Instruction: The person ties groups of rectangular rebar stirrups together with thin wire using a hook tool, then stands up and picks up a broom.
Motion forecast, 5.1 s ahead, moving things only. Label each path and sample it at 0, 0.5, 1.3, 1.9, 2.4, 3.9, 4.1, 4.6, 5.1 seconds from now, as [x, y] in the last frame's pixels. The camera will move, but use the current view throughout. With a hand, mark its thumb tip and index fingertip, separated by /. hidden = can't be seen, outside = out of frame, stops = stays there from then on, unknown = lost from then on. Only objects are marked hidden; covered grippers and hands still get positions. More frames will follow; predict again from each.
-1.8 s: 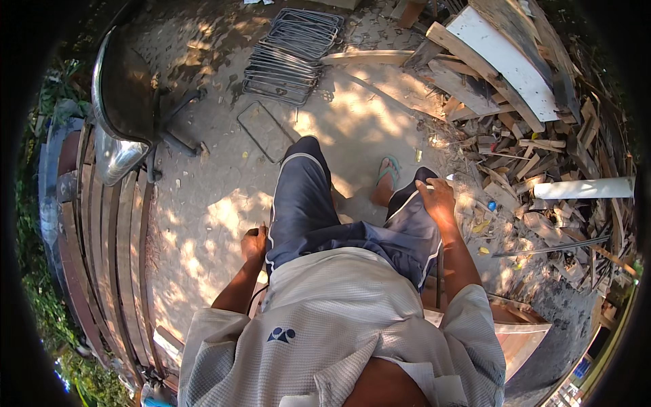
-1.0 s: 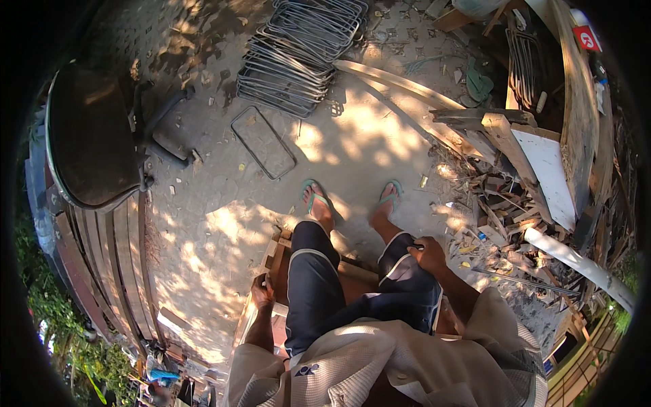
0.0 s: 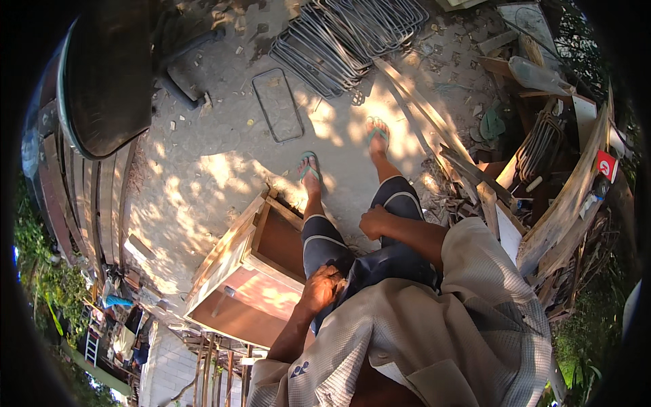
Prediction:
single rectangular rebar stirrup: [278, 105] [278, 105] [278, 105] [268, 93] [265, 97] [267, 94] [268, 91] [280, 83] [290, 95]
pale green tying string: hidden [452, 85] [452, 85] [452, 85] [445, 87] [290, 92] [277, 96] [261, 127] [282, 119]
left hand: [341, 287]/[341, 282] [359, 284]/[358, 282] [304, 120]/[295, 119] [267, 101]/[271, 105] [270, 111]/[270, 111] [269, 106]/[276, 107] [269, 107]/[281, 106] [285, 105]/[292, 105] [280, 101]/[285, 105]
right hand: [373, 236]/[372, 231] [357, 169]/[355, 165] [312, 77]/[307, 72] [371, 6]/[371, 1] [456, 81]/[459, 80] [300, 78]/[304, 78] [289, 84]/[295, 82] [285, 103]/[291, 103] [296, 104]/[296, 105]

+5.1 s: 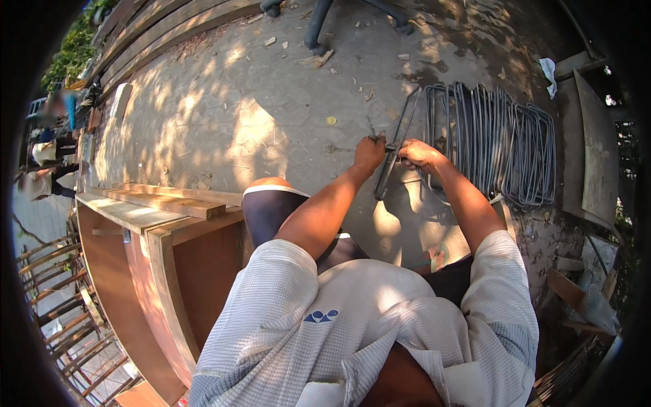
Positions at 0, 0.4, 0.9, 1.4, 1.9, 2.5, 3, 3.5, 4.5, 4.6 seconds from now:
single rectangular rebar stirrup: [398, 142] [397, 144] [397, 141] [385, 137] [393, 143] [395, 138] [390, 146] [393, 141] [392, 147] [397, 145]
pale green tying string: [384, 146] [391, 133] [398, 127] [388, 129] [401, 127] [400, 129] [397, 127] [410, 122] [411, 132] [415, 130]
left hand: [384, 136]/[379, 147] [391, 125]/[385, 141] [394, 127]/[386, 132] [388, 127]/[377, 126] [392, 123]/[389, 127] [396, 117]/[390, 120] [396, 116]/[398, 120] [400, 126]/[402, 127] [398, 127]/[400, 129] [400, 130]/[402, 132]
right hand: [397, 156]/[395, 156] [404, 148]/[405, 150] [407, 135]/[413, 135] [398, 132]/[401, 132] [405, 127]/[408, 132] [418, 123]/[424, 126] [410, 121]/[418, 128] [412, 125]/[409, 122] [407, 124]/[399, 117] [409, 122]/[402, 114]

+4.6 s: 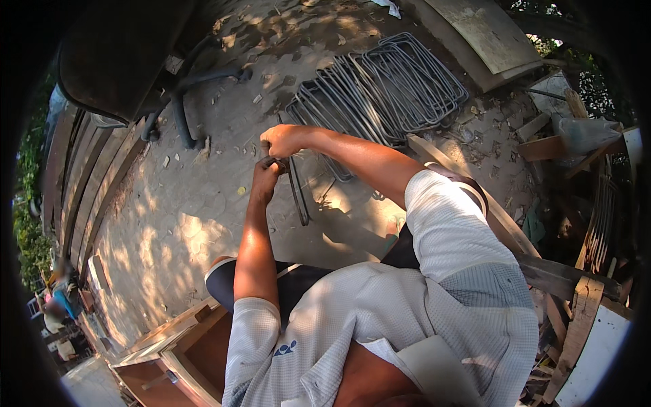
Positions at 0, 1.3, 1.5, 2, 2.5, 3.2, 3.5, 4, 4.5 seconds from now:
single rectangular rebar stirrup: [294, 173] [288, 173] [287, 173] [290, 172] [297, 179] [300, 171] [299, 172] [281, 175] [260, 170]
pale green tying string: [275, 160] [287, 167] [287, 168] [290, 170] [296, 173] [311, 182] [319, 162] [320, 184] [338, 182]
left hand: [281, 162]/[285, 163] [277, 164]/[276, 160] [277, 164]/[278, 158] [279, 163]/[276, 156] [287, 171]/[285, 167] [295, 173]/[294, 173] [298, 164]/[303, 173] [304, 177]/[302, 178] [325, 184]/[322, 174]
right hand: [276, 154]/[270, 152] [286, 163]/[284, 162] [284, 160]/[278, 151] [285, 158]/[285, 162] [284, 148]/[286, 151] [293, 140]/[296, 149] [284, 168]/[289, 172] [265, 171]/[272, 179] [310, 159]/[311, 154]

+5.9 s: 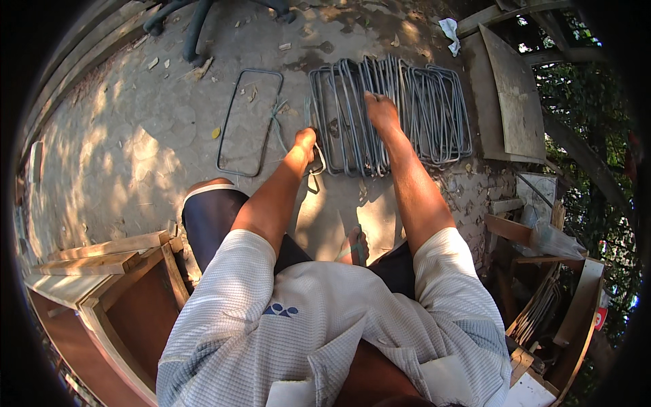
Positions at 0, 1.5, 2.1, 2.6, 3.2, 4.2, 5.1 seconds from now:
single rectangular rebar stirrup: [249, 122] [249, 122] [249, 122] [249, 122] [249, 122] [249, 122] [287, 131]
pale green tying string: [282, 132] [291, 132] [282, 130] [281, 133] [287, 132] [403, 108] [416, 116]
large bunch of rebar stirrups: [358, 117] [375, 110] [366, 112] [362, 114] [366, 113] [355, 118] [342, 125]
left hand: [313, 132]/[320, 131] [353, 117]/[369, 123] [356, 119]/[369, 135] [329, 109]/[343, 117] [339, 112]/[348, 115] [344, 123]/[341, 120] [283, 110]/[267, 103]
right hand: [370, 93]/[370, 99] [405, 103]/[384, 110] [384, 113]/[367, 120] [377, 115]/[360, 119] [379, 115]/[369, 120] [409, 100]/[397, 103] [456, 81]/[447, 88]

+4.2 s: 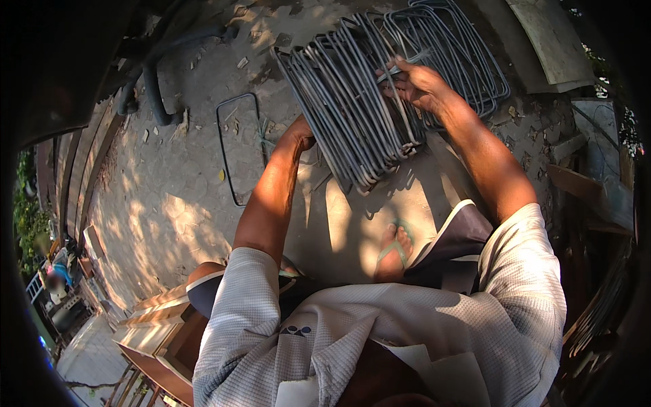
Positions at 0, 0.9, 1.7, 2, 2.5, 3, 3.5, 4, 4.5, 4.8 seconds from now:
single rectangular rebar stirrup: [242, 149] [286, 145] [246, 154] [252, 153] [277, 154] [282, 155] [279, 151] [260, 164] stops
pale green tying string: [395, 69] [406, 80] [382, 96] [381, 107] [359, 108] [249, 212] [284, 204] [230, 159] [266, 172] [255, 169]
large bunch of rebar stirrups: [348, 104] [309, 149] stops
left hand: [335, 117]/[335, 111] [276, 125]/[258, 125] [247, 143]/[240, 148] [270, 167]/[268, 158] [269, 181]/[264, 168] [273, 173]/[259, 166] [266, 165]/[252, 160] [275, 207]/[288, 196] [258, 197]/[276, 189] [251, 197]/[269, 189]
right hand: [398, 57]/[384, 67] [435, 9]/[426, 25] [408, 32]/[403, 53] [396, 48]/[396, 72] [334, 99]/[339, 143] [250, 208]/[291, 253] [278, 211]/[310, 264] [225, 223]/[256, 188] [402, 85]/[439, 65] [396, 97]/[431, 70]

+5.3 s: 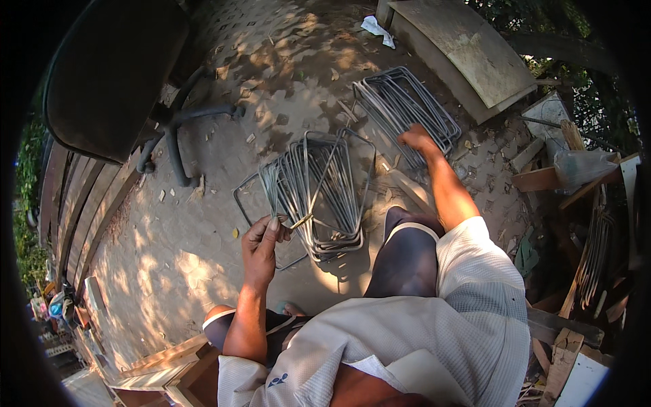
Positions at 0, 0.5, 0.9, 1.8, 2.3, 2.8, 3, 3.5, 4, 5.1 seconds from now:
pale green tying string: [274, 199] [310, 187] [330, 177] [327, 184] [333, 168] [280, 184] [298, 135] [273, 187] [267, 190] [267, 216]
medium bunch of rebar stirrups: [402, 117] [363, 137] [331, 173] [321, 191] [319, 196] [326, 195] [327, 186] [340, 184] [349, 180] [349, 180]
small bunch of rebar stirrups: [432, 107] [432, 107] [432, 107] [432, 107] [432, 107] [432, 107] [432, 107] [432, 107] [432, 107] [414, 129]
left hand: [277, 221]/[288, 218] [303, 204]/[311, 208] [327, 180]/[335, 186] [324, 183]/[327, 183] [323, 184]/[329, 184] [326, 196]/[309, 210] [322, 187]/[296, 185] [336, 184]/[331, 169] [312, 201]/[323, 202] [300, 210]/[313, 209]
right hand: [403, 143]/[409, 137] [388, 141]/[387, 142] [349, 186]/[347, 178] [327, 164]/[329, 177] [337, 153]/[333, 159] [291, 175]/[304, 190] [299, 137]/[309, 156] [281, 189]/[299, 199] [375, 111]/[380, 109] [406, 158]/[408, 154]

